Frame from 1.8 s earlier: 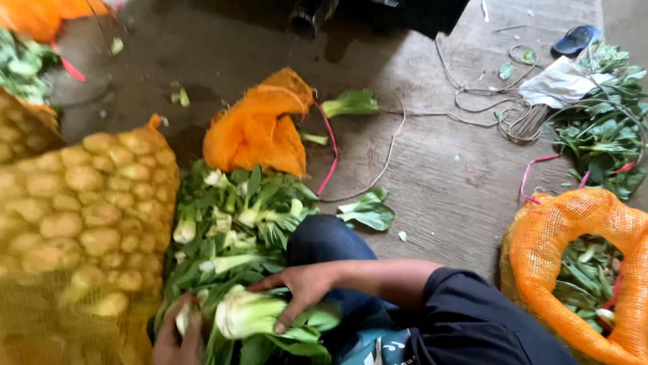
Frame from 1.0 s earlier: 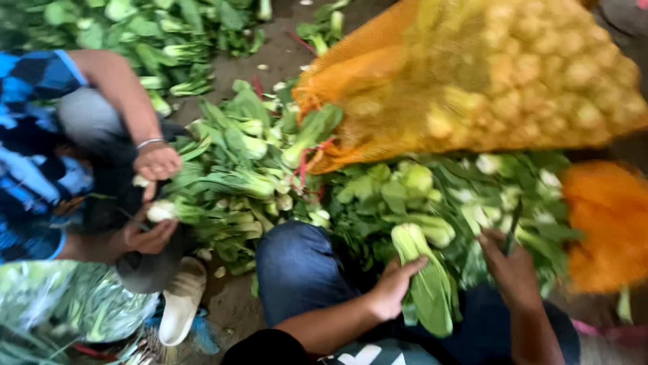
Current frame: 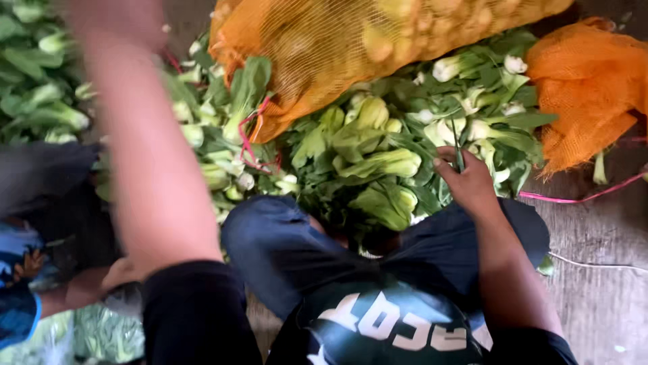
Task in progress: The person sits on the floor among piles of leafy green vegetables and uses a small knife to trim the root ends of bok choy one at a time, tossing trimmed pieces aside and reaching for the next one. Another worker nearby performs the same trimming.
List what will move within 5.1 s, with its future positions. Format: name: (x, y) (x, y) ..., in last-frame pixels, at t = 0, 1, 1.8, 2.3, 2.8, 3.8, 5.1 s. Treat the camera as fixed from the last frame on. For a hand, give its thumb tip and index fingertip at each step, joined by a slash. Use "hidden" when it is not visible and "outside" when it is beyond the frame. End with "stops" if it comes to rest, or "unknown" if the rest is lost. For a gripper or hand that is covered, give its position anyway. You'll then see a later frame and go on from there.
small knife with green handle: (457, 150) (462, 202) (414, 213) (412, 212) (437, 213) (466, 138) (395, 192)
plump bok choy: (390, 165) (403, 176) (402, 209) (397, 193) (400, 198) outside hidden
right hand: (438, 163)/(443, 154) (461, 208)/(468, 185) (430, 233)/(432, 210) (405, 227)/(431, 186) (414, 218)/(425, 185) (456, 147)/(469, 137) (391, 204)/(398, 187)

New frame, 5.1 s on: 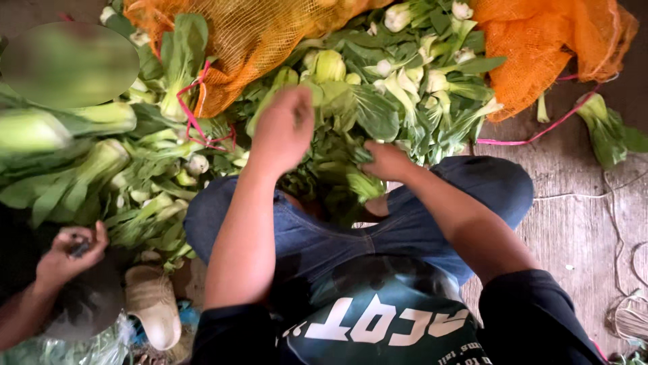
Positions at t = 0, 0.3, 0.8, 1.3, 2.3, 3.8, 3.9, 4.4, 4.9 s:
small knife with green handle: (362, 155) (387, 108) (415, 119) (459, 167) (420, 175) (488, 170) (503, 163) hidden hidden
long leafy bok choy: (359, 182) (383, 166) (348, 147) (362, 134) (394, 146) (457, 192) (464, 192) (428, 172) (414, 173)
left hand: (310, 117)/(310, 102) (368, 198)/(368, 156) (369, 169)/(372, 135) (378, 137)/(384, 110) (425, 184)/(429, 160) (416, 136)/(430, 119) (422, 132)/(438, 103) (428, 178)/(445, 149) (421, 166)/(426, 121)
right hand: (360, 168)/(365, 150) (369, 135)/(370, 116) (405, 119)/(407, 113) (451, 172)/(448, 161) (438, 188)/(439, 165) (459, 185)/(458, 156) (468, 185)/(459, 157) (429, 192)/(429, 160) (427, 161)/(433, 132)

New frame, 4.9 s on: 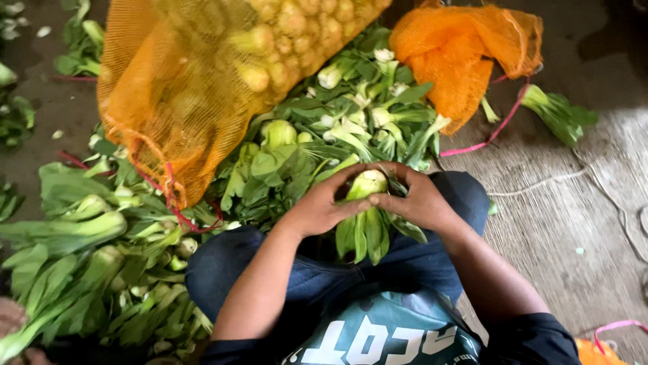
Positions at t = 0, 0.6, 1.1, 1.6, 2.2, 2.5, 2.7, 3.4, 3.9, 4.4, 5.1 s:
small knife with green handle: hidden (386, 167) (364, 205) (378, 167) (389, 135) (377, 121) (353, 131) (354, 155) (364, 150) (381, 126) (320, 209)
long leafy bok choy: (364, 211) (324, 232) (331, 235) (356, 178) (343, 174) (359, 145) (322, 184) hidden hidden hidden hidden
large round-based bok choy: (278, 135) (278, 135) (278, 135) (278, 135) (278, 135) (278, 135) (278, 135) (281, 135) (271, 133) (277, 185) (309, 198)
left hand: (366, 205)/(362, 164) (333, 213)/(344, 201) (336, 216)/(350, 207) (352, 181)/(349, 160) (343, 169)/(349, 165) (347, 177)/(329, 161) (304, 181)/(304, 171) (283, 134)/(270, 131) (288, 144)/(248, 114) (302, 199)/(256, 168) (319, 210)/(293, 181)
right hand: (374, 197)/(375, 170) (374, 176)/(369, 159) (381, 211)/(362, 188) (365, 195)/(369, 168) (382, 149)/(371, 127) (367, 146)/(369, 136) (346, 153)/(347, 153) (340, 158)/(343, 147) (357, 153)/(359, 145) (386, 135)/(397, 132) (348, 212)/(343, 197)

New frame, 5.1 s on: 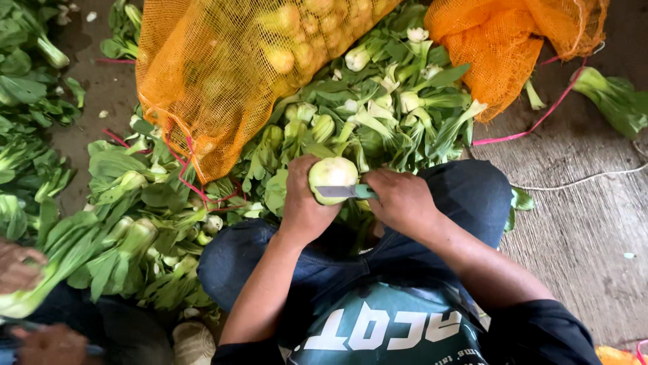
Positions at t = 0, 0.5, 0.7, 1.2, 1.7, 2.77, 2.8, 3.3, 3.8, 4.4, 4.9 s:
small knife with green handle: (344, 191) (390, 151) (381, 174) (367, 187) hidden (383, 102) (388, 107) (390, 144) (402, 147) (367, 204) (396, 168)
large round-based bok choy: (333, 179) (332, 184) (332, 183) (340, 192) (373, 188) hidden hidden hidden hidden hidden hidden
small bok choy: (322, 129) (322, 129) (322, 129) (322, 129) hidden hidden hidden (325, 124) (329, 145) (359, 192) (348, 189)
left hand: (343, 191)/(317, 160) (348, 197)/(316, 161) (348, 199)/(318, 160) (354, 211)/(332, 167) (358, 156)/(340, 135) outside (13, 30)/(39, 26) (336, 133)/(320, 114) (333, 165)/(315, 126) (351, 203)/(342, 186) (354, 195)/(331, 177)
right hand: (373, 195)/(369, 179) (394, 167)/(397, 154) (397, 176)/(400, 167) (391, 187)/(385, 174) (375, 184)/(376, 161) (376, 131)/(382, 129) (379, 133)/(388, 132) (374, 150)/(375, 143) (397, 152)/(396, 133) (388, 205)/(378, 181) (388, 173)/(391, 162)

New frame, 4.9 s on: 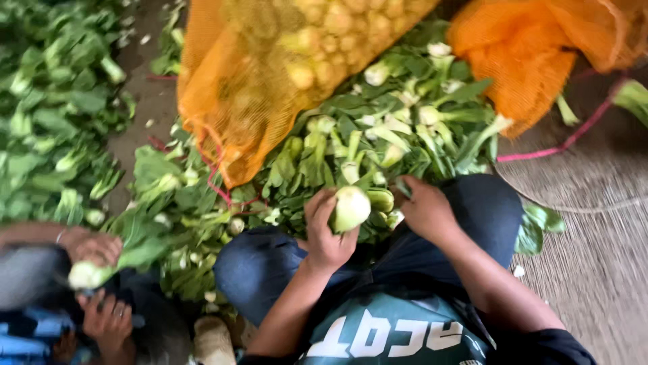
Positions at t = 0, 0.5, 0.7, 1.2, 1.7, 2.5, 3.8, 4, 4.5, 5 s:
small knife with green handle: (403, 189) (417, 122) (409, 129) (421, 121) (396, 141) hidden (362, 213) (359, 215) (380, 207) (393, 176)
small bok choy: (349, 209) (323, 184) (191, 146) hidden hidden hidden hidden hidden hidden hidden
thick leafy bok choy: (379, 200) (379, 200) (379, 200) (379, 200) (378, 192) (377, 180) (347, 197) (345, 202) (344, 211) (363, 195)
left hand: (357, 214)/(332, 198) (320, 181)/(319, 175) (157, 159)/(161, 152) (359, 198)/(362, 188) (378, 204)/(382, 186) (365, 221)/(372, 207) (348, 213)/(338, 181) (343, 216)/(336, 186) (341, 224)/(334, 193) (357, 188)/(352, 158)
right hand: (395, 194)/(399, 183) (410, 137)/(414, 134) (402, 142)/(408, 135) (408, 140)/(411, 136) (394, 158)/(401, 151) (391, 150)/(392, 145) (389, 219)/(381, 193) (387, 222)/(380, 201) (403, 212)/(400, 197) (369, 206)/(383, 176)

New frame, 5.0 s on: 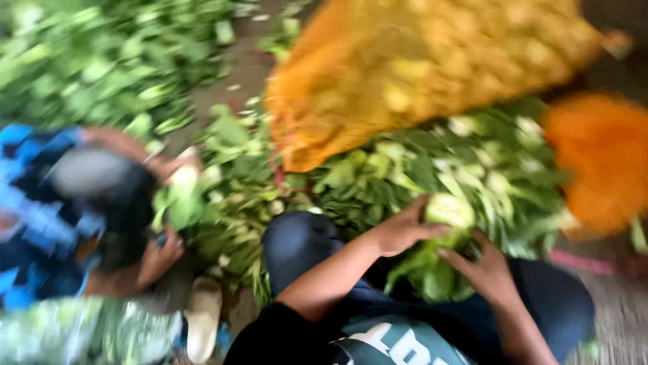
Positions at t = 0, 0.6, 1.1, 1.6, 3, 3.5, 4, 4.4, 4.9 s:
small knife with green handle: (479, 236) (502, 210) (461, 203) (462, 186) (397, 235) (429, 233) (428, 216) (454, 213) (489, 208)
thick leafy bok choy: (441, 241) (467, 234) (415, 220) hidden hidden hidden hidden hidden hidden
broad-leaved bok choy: hidden hidden hidden hidden (397, 217) (399, 224) (380, 204) (405, 228) (442, 251)
left hand: (442, 233)/(441, 201) (448, 191)/(415, 174) (391, 189)/(403, 187) unknown
right hand: (442, 254)/(462, 230) (473, 223)/(480, 222) (444, 206)/(444, 203) (443, 198)/(448, 192) (422, 252)/(425, 226) (431, 246)/(433, 231) (429, 226)/(432, 214) (410, 237)/(424, 210) (465, 227)/(450, 229)

